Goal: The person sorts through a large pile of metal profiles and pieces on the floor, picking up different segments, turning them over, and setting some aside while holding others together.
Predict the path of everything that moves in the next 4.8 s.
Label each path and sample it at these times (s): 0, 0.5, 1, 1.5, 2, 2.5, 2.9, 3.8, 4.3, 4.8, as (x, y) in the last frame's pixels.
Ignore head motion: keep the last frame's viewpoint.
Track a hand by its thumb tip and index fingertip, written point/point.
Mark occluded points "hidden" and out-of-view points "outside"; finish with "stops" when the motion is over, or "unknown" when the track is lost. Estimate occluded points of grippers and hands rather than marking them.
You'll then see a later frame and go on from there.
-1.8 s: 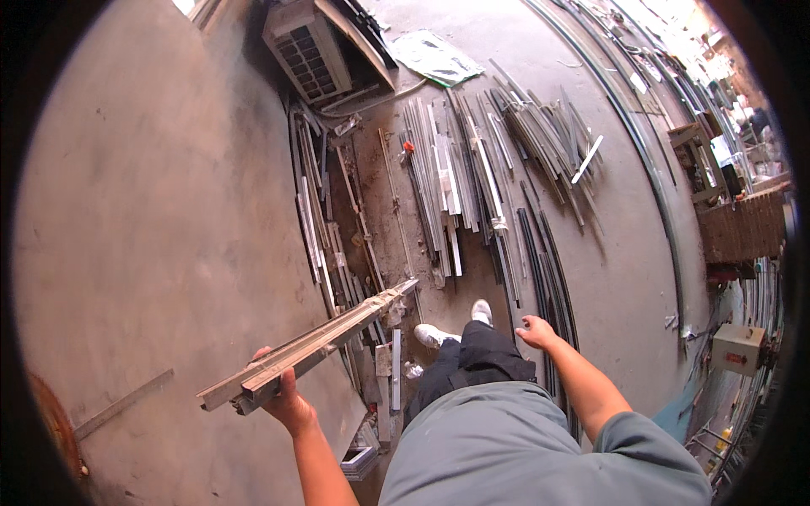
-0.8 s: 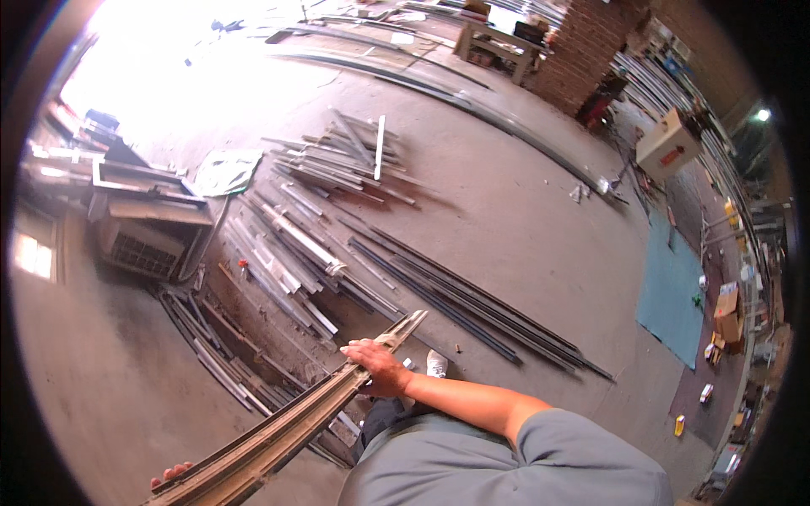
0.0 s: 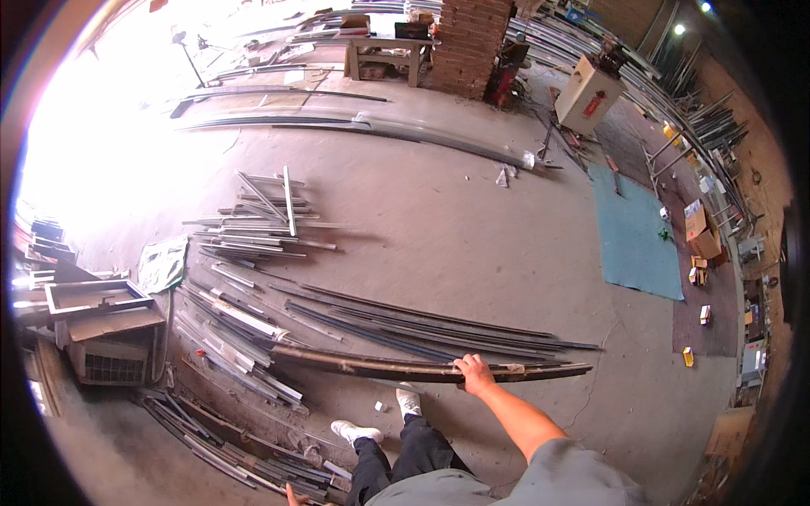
taped bundle of metal profiles: (430, 371) (457, 300) (436, 277) stops
left hand: (331, 505)/(287, 481) outside/(280, 499) outside/(299, 492) outside/(305, 498) outside outside outside (232, 481)/(236, 482) (254, 471)/(254, 472) (264, 441)/(258, 444)
right hand: (461, 381)/(455, 363) (469, 313)/(470, 284) (415, 424)/(416, 408) (448, 368)/(455, 354) (384, 413)/(381, 391) (346, 403)/(343, 384) (276, 386)/(274, 371) (264, 418)/(263, 402) (259, 428)/(257, 419) (244, 417)/(240, 412)

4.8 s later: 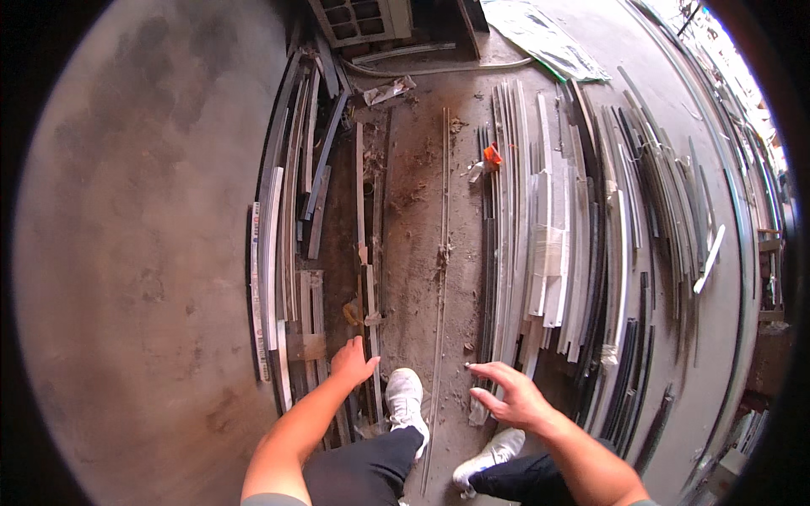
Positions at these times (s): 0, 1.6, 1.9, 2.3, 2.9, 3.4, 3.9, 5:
short dark metal channel: (371, 326) (392, 303) (395, 306) (392, 276) hidden hidden (676, 213) (676, 213)
gold metal profile: hidden (372, 366) (372, 366) (372, 366) (360, 298) (349, 321) (359, 331) (332, 326)
left hand: (376, 359)/(358, 339) (371, 279)/(369, 276) (377, 282)/(368, 281) (369, 276)/(369, 273) (371, 309)/(372, 306) (361, 345)/(344, 334) (365, 357)/(351, 352) (306, 298)/(333, 297)
right hand: (475, 393)/(475, 368) (462, 375)/(458, 372) (469, 369)/(455, 368) (485, 339)/(489, 323) (697, 269)/(710, 266) (501, 353)/(504, 321) (480, 376)/(480, 350) (471, 386)/(470, 362)

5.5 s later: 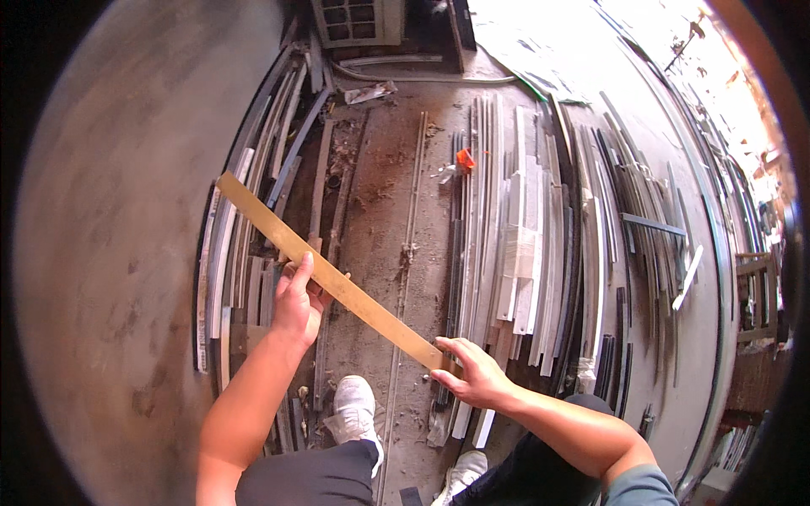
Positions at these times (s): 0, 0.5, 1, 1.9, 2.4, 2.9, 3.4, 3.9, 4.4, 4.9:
gold metal profile: (332, 278) (390, 278) (431, 236) (690, 233) stops
thin dark metal bar: hidden hidden hidden hidden hidden (322, 306) (322, 283) (362, 281) (384, 313) (410, 308)
left hand: (308, 255)/(312, 258) (369, 266)/(362, 276) (357, 293)/(356, 304) (305, 327)/(288, 317) (317, 347)/(310, 339) (315, 347)/(313, 346) (312, 314)/(334, 324) (350, 315)/(367, 331) (387, 333)/(395, 348) (420, 355)/(441, 362)
right hand: (436, 374)/(439, 340) (465, 369)/(471, 362) (485, 338)/(480, 346) (569, 293)/(578, 279) (460, 357)/(464, 333) (460, 369)/(461, 345) (450, 375)/(449, 352) (454, 373)/(454, 352) (432, 398)/(428, 382) (415, 428)/(412, 395)

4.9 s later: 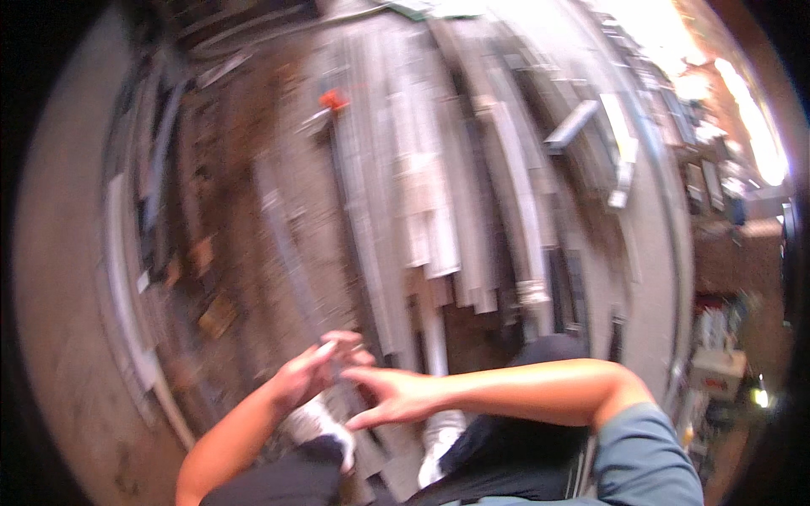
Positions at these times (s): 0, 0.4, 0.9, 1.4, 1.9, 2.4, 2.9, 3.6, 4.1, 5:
thin dark metal bar: (304, 288) (308, 247) (578, 141) (557, 266) (559, 271) (558, 276) (589, 305) (532, 456) hidden hidden
left hand: (327, 342)/(356, 339) (312, 328)/(339, 326) (283, 322)/(299, 320) (284, 328)/(289, 323) (207, 223)/(214, 226) (370, 220)/(365, 220) (389, 251)/(384, 239) (353, 250)/(347, 237) (251, 259)/(251, 239) (249, 301)/(232, 292)
right hand: (352, 424)/(340, 384) (365, 365)/(355, 345) (582, 222)/(576, 219) (547, 338)/(547, 335) (528, 356)/(525, 356) (527, 360)/(528, 357) (567, 382)/(572, 376) (524, 457)/(525, 455) (572, 352)/(577, 345) (453, 310)/(448, 288)

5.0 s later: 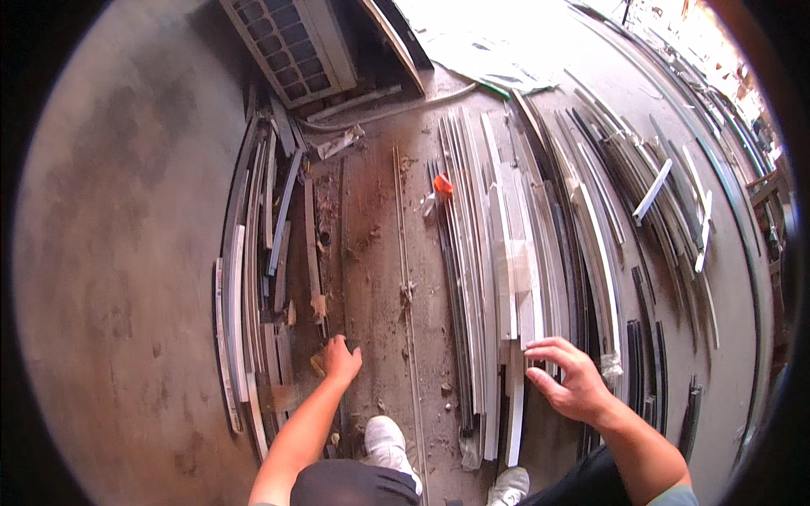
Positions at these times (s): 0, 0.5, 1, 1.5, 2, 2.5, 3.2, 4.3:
grey profile with taped end: (311, 253) (311, 253) (330, 263) (399, 319) (407, 320) (408, 316) (437, 324) (666, 273)
flat dark grey strip: hidden hidden (342, 258) (417, 317) (435, 335) (465, 314) (454, 292) (454, 292)
left hand: (357, 349)/(342, 339) (349, 332)/(337, 325) (355, 330)/(354, 322) (413, 403)/(418, 387) (412, 409)/(415, 401) (409, 400)/(416, 402) (434, 428)/(442, 423) (411, 396)/(414, 394)
right hand: (532, 375)/(531, 357) (524, 379)/(524, 361) (511, 381)/(510, 364) (426, 380)/(428, 379) (438, 389)/(445, 390) (471, 386)/(479, 381) (444, 398)/(448, 387) (645, 301)/(638, 305)

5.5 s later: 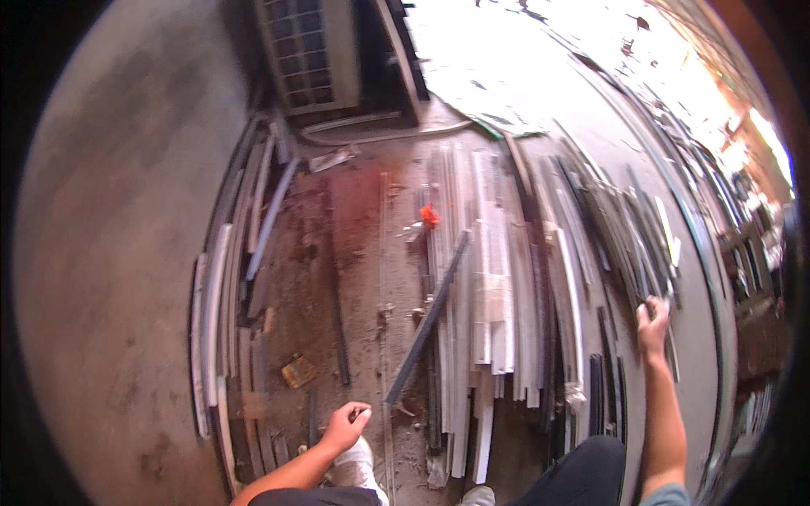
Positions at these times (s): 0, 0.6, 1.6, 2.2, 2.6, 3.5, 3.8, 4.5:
grey profile with taped end: (648, 259) hidden (627, 262) stops
profile with printed film: (197, 344) (200, 340) (302, 361) (370, 368) (372, 361) (372, 361) (372, 361) hidden
long beige metal profile: hidden (233, 277) (233, 277) (233, 277) (233, 277) (259, 272) (273, 277) (368, 299)
left hand: (368, 413)/(369, 410) (236, 415)/(217, 401) (302, 428)/(318, 415) (372, 427)/(375, 413) (264, 381)/(252, 369) (296, 381)/(285, 376) (303, 365)/(310, 368) (383, 439)/(375, 436)
right hand: (644, 310)/(652, 300) (455, 383)/(454, 363) (418, 415)/(415, 397) (433, 415)/(430, 398) (440, 418)/(438, 400) (436, 417)/(435, 401) (434, 418)/(432, 401) (431, 413)/(428, 406)

